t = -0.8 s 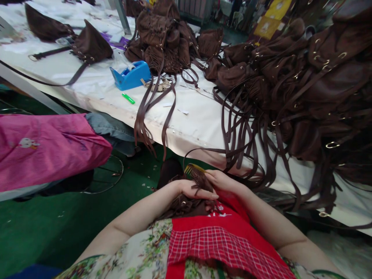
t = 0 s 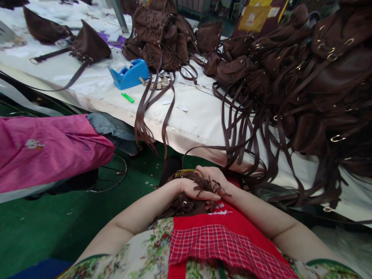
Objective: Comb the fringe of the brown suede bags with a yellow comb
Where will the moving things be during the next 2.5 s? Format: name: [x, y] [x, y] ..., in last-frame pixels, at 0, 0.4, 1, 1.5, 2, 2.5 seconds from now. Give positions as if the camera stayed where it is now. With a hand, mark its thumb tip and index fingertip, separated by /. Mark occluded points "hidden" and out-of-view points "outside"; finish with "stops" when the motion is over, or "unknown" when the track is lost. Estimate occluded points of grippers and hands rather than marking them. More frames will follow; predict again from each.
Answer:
yellow comb: [186, 172] [188, 174] [205, 160] [187, 169] [187, 153] [207, 158]
brown suede fringed bag: [187, 201] [188, 205] [184, 202] [188, 202] [187, 201] [181, 191]
left hand: [220, 204]/[213, 214] [220, 206]/[218, 210] [218, 202]/[208, 210] [223, 208]/[217, 213] [220, 222]/[220, 225] [204, 176]/[196, 182]
right hand: [195, 176]/[198, 177] [194, 176]/[198, 176] [211, 160]/[212, 171] [195, 171]/[199, 172] [192, 157]/[195, 158] [215, 164]/[215, 173]

